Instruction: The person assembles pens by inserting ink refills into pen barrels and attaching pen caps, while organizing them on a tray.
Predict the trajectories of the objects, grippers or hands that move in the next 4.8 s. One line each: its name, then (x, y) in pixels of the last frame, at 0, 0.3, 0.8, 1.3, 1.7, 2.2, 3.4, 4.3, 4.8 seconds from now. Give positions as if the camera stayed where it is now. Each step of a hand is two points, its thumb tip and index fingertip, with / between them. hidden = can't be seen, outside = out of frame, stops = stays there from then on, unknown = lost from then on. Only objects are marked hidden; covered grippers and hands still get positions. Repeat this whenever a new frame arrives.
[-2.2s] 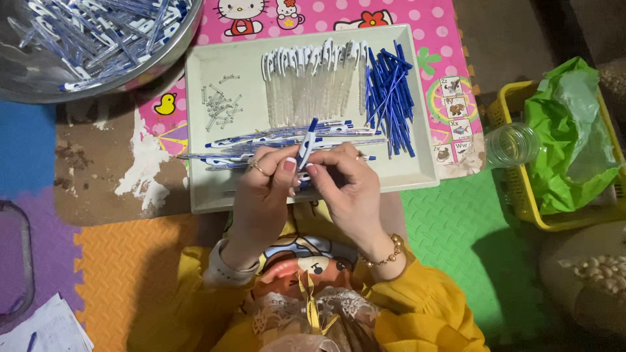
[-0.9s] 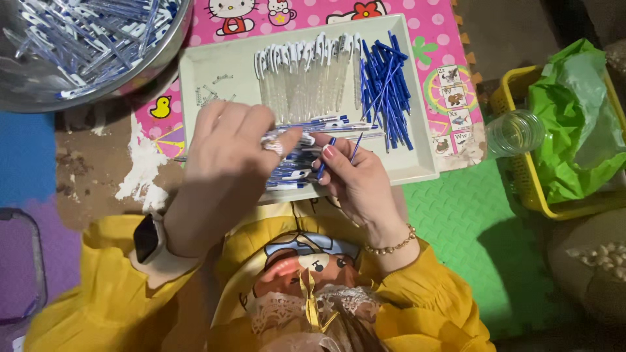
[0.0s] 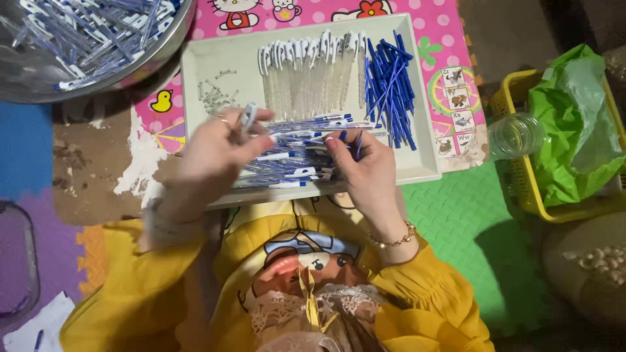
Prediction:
clear pen barrel with white clip: (246, 121) (236, 108) (245, 66) (290, 62) hidden hidden hidden hidden hidden
blue pen plunger: (339, 140) (339, 149) (411, 123) (412, 81) hidden hidden hidden hidden hidden
thin blue ink refill: (359, 145) (389, 137) (433, 125) (421, 76) hidden hidden hidden hidden hidden
clear pen barrel with white clip: hidden hidden hidden hidden hidden (306, 133) (307, 156) (306, 159) (300, 150)
blue pen plunger: hidden hidden hidden hidden hidden (351, 135) (315, 114) (315, 120) (314, 124)
left hand: (270, 142)/(267, 124) (256, 122)/(259, 113) (256, 92)/(259, 90) (305, 86)/(294, 63) (269, 133)/(271, 125) (291, 128)/(294, 117) (303, 173)/(303, 138) (301, 175)/(303, 145) (289, 165)/(295, 140)
right hand: (331, 140)/(331, 140) (326, 148)/(329, 144) (403, 130)/(406, 126) (403, 89)/(410, 91) (369, 118)/(368, 107) (341, 140)/(340, 135) (320, 148)/(316, 142) (319, 151)/(316, 148) (323, 138)/(317, 130)

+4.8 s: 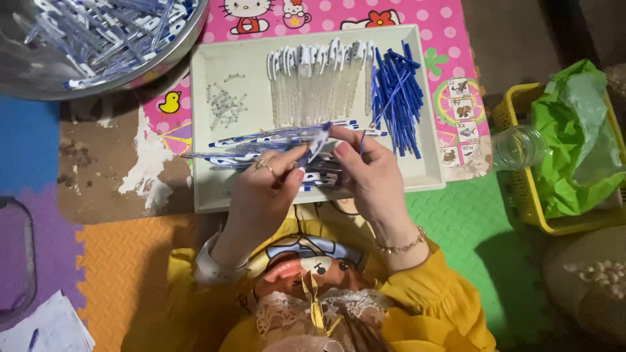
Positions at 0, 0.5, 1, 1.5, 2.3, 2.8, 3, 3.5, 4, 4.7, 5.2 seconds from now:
clear pen barrel with white clip: (310, 154) (298, 158) (305, 144) (286, 144) (229, 94) (255, 70) (278, 66) (288, 79) hidden hidden hidden
blue pen plunger: (326, 128) (373, 134) (339, 156) (347, 144) (370, 124) (474, 109) (447, 86) (413, 75) hidden hidden hidden
thin blue ink refill: (362, 143) (418, 128) (369, 150) (372, 148) (387, 104) (423, 135) (414, 125) hidden hidden hidden hidden
clear pen barrel with white clip: hidden hidden hidden hidden hidden hidden hidden hidden (312, 134) (311, 151) (314, 152)
left hand: (299, 168)/(306, 144) (274, 166)/(291, 153) (313, 135)/(276, 140) (271, 136)/(267, 128) (238, 113)/(237, 101) (255, 97)/(266, 83) (279, 86)/(284, 73) (291, 96)/(293, 78) (296, 135)/(304, 123) (297, 174)/(305, 144) (295, 176)/(303, 151)
right hand: (334, 142)/(328, 135) (402, 112)/(382, 109) (337, 148)/(334, 147) (339, 142)/(341, 148) (357, 125)/(363, 139) (463, 108)/(463, 118) (432, 91)/(444, 109) (398, 78)/(404, 77) (358, 139)/(347, 126) (330, 159)/(325, 144) (328, 159)/(325, 150)

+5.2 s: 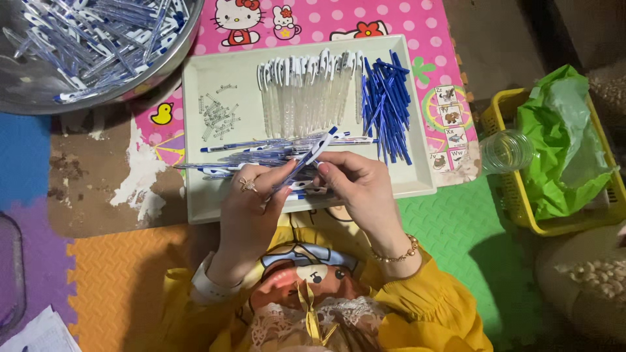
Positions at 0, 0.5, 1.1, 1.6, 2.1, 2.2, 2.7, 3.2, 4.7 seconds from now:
clear pen barrel with white clip: (304, 161) (302, 163) (297, 173) (299, 156) (274, 149) (248, 146) (217, 118) (239, 88) hidden
blue pen plunger: (332, 131) (328, 129) (377, 126) (336, 169) (343, 151) (343, 145) (328, 141) (395, 121) hidden
thin blue ink refill: hidden hidden (413, 122) (364, 161) (356, 154) (353, 144) (364, 145) (376, 146) hidden
left hand: (286, 184)/(293, 160) (286, 186)/(292, 164) (271, 189)/(285, 170) (289, 143)/(262, 146) (234, 157)/(248, 141) (211, 158)/(228, 141) (198, 138)/(216, 124) (226, 121)/(235, 100) (294, 162)/(298, 147)
right hand: (319, 167)/(315, 159) (317, 168)/(314, 158) (396, 113)/(380, 112) (337, 164)/(325, 154) (335, 154)/(340, 150) (334, 150)/(341, 147) (316, 150)/(323, 141) (381, 127)/(385, 128) (343, 158)/(335, 125)

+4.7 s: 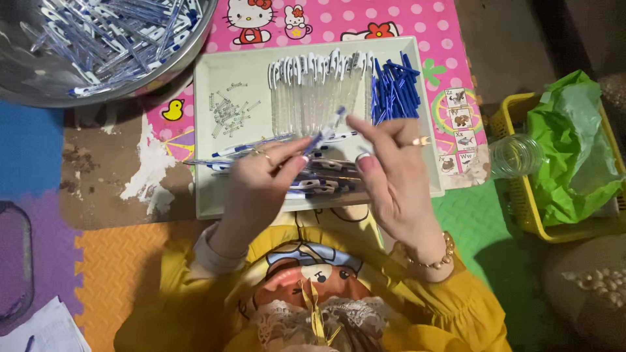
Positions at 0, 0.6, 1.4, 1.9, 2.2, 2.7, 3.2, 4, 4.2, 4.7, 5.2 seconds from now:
clear pen barrel with white clip: (319, 140) (319, 152) (318, 156) (313, 165) (302, 162) (299, 159) (242, 116) (296, 86) (309, 71) hidden hidden
blue pen plunger: (340, 111) (331, 118) (333, 127) (332, 147) (362, 129) (349, 151) (339, 131) (419, 116) (422, 108) hidden hidden
thin blue ink refill: hidden hidden hidden (356, 147) (417, 105) (382, 152) (370, 139) (446, 117) (431, 107) hidden hidden
left hand: (304, 159)/(308, 145) (308, 177)/(312, 152) (303, 181)/(311, 159) (295, 176)/(307, 159) (271, 175)/(293, 163) (272, 164)/(289, 152) (248, 146)/(249, 126) (307, 108)/(294, 104) (320, 93)/(298, 65) (299, 130)/(298, 119) (330, 140)/(326, 131)
right hand: (353, 156)/(347, 123) (335, 158)/(331, 141) (331, 165)/(327, 159) (340, 144)/(329, 137) (408, 109)/(382, 105) (353, 138)/(347, 140) (333, 128)/(331, 133) (413, 119)/(419, 111) (411, 111)/(416, 105) (397, 117)/(397, 108) (387, 154)/(379, 145)

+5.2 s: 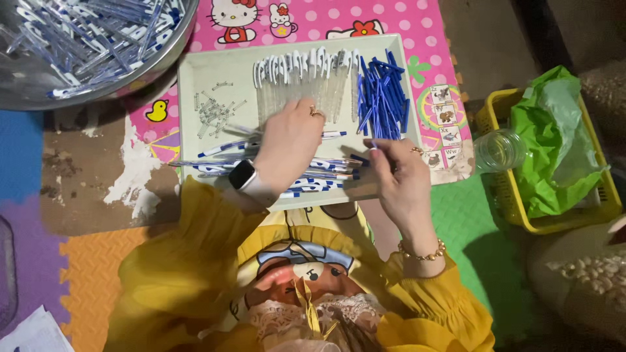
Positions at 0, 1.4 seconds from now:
clear pen with white clip and blue plunger: (279, 133) (302, 162)
left hand: (318, 139)/(314, 130) (295, 158)/(308, 144)
right hand: (374, 152)/(366, 143) (320, 169)/(315, 157)

